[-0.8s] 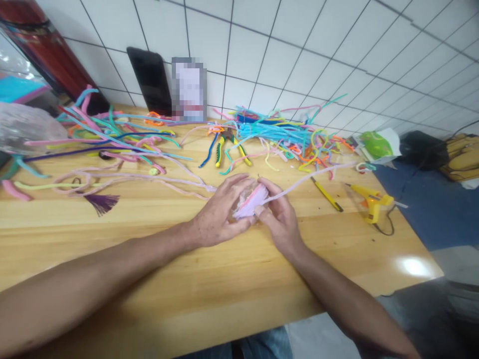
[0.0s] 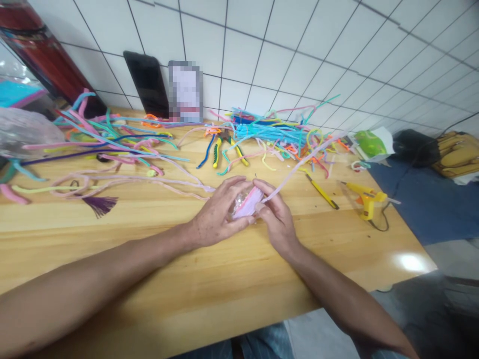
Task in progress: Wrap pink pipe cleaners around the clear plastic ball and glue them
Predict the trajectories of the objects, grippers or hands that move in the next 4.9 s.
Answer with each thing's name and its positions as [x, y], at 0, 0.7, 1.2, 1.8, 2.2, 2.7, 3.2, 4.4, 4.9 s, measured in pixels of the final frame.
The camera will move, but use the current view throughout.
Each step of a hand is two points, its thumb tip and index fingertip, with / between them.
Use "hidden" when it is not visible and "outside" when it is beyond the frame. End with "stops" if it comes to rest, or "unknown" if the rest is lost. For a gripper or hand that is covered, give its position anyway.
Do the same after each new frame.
left hand: [252, 219]/[256, 183] [251, 224]/[256, 182] [251, 217]/[258, 185] [252, 217]/[257, 187] [248, 215]/[256, 189] [250, 216]/[255, 189] [252, 214]/[252, 190] [250, 212]/[248, 190] [252, 217]/[252, 193]
right hand: [255, 203]/[251, 183] [254, 203]/[251, 182] [254, 203]/[252, 182] [255, 202]/[252, 183] [259, 199]/[254, 186] [258, 199]/[254, 185] [254, 201]/[251, 188] [257, 198]/[256, 198] [256, 199]/[257, 193]

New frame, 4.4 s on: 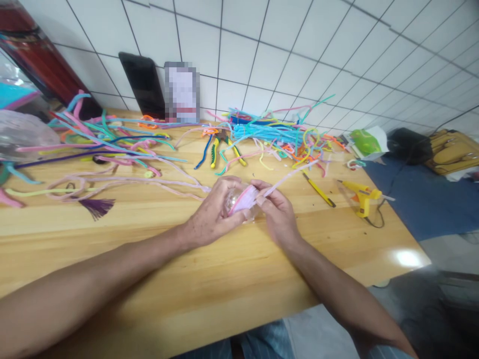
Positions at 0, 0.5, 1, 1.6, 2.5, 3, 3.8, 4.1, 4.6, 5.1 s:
clear plastic ball wrapped with pink pipe cleaners: [241, 201] [242, 203] [245, 205] [244, 205] [244, 204] [245, 203] [248, 209] [242, 205] [247, 213] [246, 212]
left hand: [248, 212]/[245, 190] [249, 216]/[250, 192] [244, 206]/[254, 186] [242, 222]/[262, 187] [253, 214]/[253, 191] [249, 213]/[249, 186] [240, 199]/[245, 186] [237, 196]/[242, 184] [252, 222]/[250, 194] [253, 223]/[254, 196]
right hand: [255, 198]/[254, 197] [254, 198]/[254, 192] [253, 199]/[255, 192] [254, 197]/[256, 192] [252, 203]/[253, 200] [256, 198]/[255, 200] [275, 196]/[266, 182] [315, 186]/[314, 177] [274, 221]/[271, 205] [257, 217]/[264, 211]

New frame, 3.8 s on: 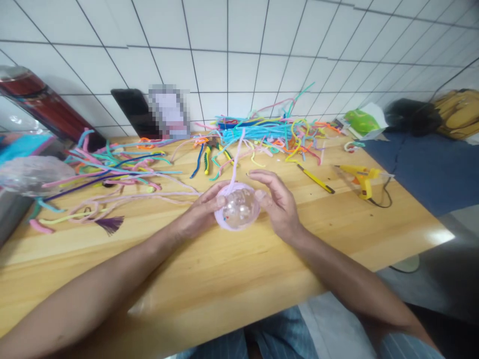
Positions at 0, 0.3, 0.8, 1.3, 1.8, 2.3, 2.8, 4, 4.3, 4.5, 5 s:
yellow hot glue gun: [363, 177] [363, 177] [363, 177] [363, 177] [363, 177] [365, 176] [366, 167] [285, 203] stops
left hand: [227, 199]/[237, 186] [226, 196]/[234, 185] [245, 218]/[242, 193] [247, 220]/[245, 194] [247, 226]/[246, 192] [234, 204]/[235, 182] [238, 214]/[240, 187] [245, 214]/[237, 181] stops
right hand: [256, 190]/[249, 179] [300, 175]/[300, 167] [264, 214]/[262, 200] [249, 213]/[255, 206] [251, 212]/[253, 201] [354, 186]/[365, 181] [350, 169]/[357, 179] [276, 211]/[277, 211] [276, 212]/[283, 214] [277, 212]/[284, 215] unknown

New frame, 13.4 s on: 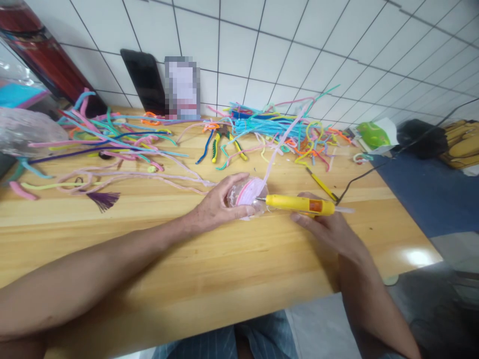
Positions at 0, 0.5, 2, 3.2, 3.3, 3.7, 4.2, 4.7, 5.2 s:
yellow hot glue gun: [302, 204] [300, 203] [368, 189] [358, 192] stops
left hand: [254, 211]/[248, 176] [254, 211]/[248, 176] [251, 212]/[248, 181] [255, 219]/[258, 185] stops
right hand: [289, 213]/[299, 218] [289, 212]/[298, 217] [358, 195]/[365, 199] [257, 200]/[267, 201] [258, 200]/[267, 201] [259, 199]/[267, 202] [262, 199]/[268, 201] [262, 204]/[265, 199] [260, 203]/[265, 203]

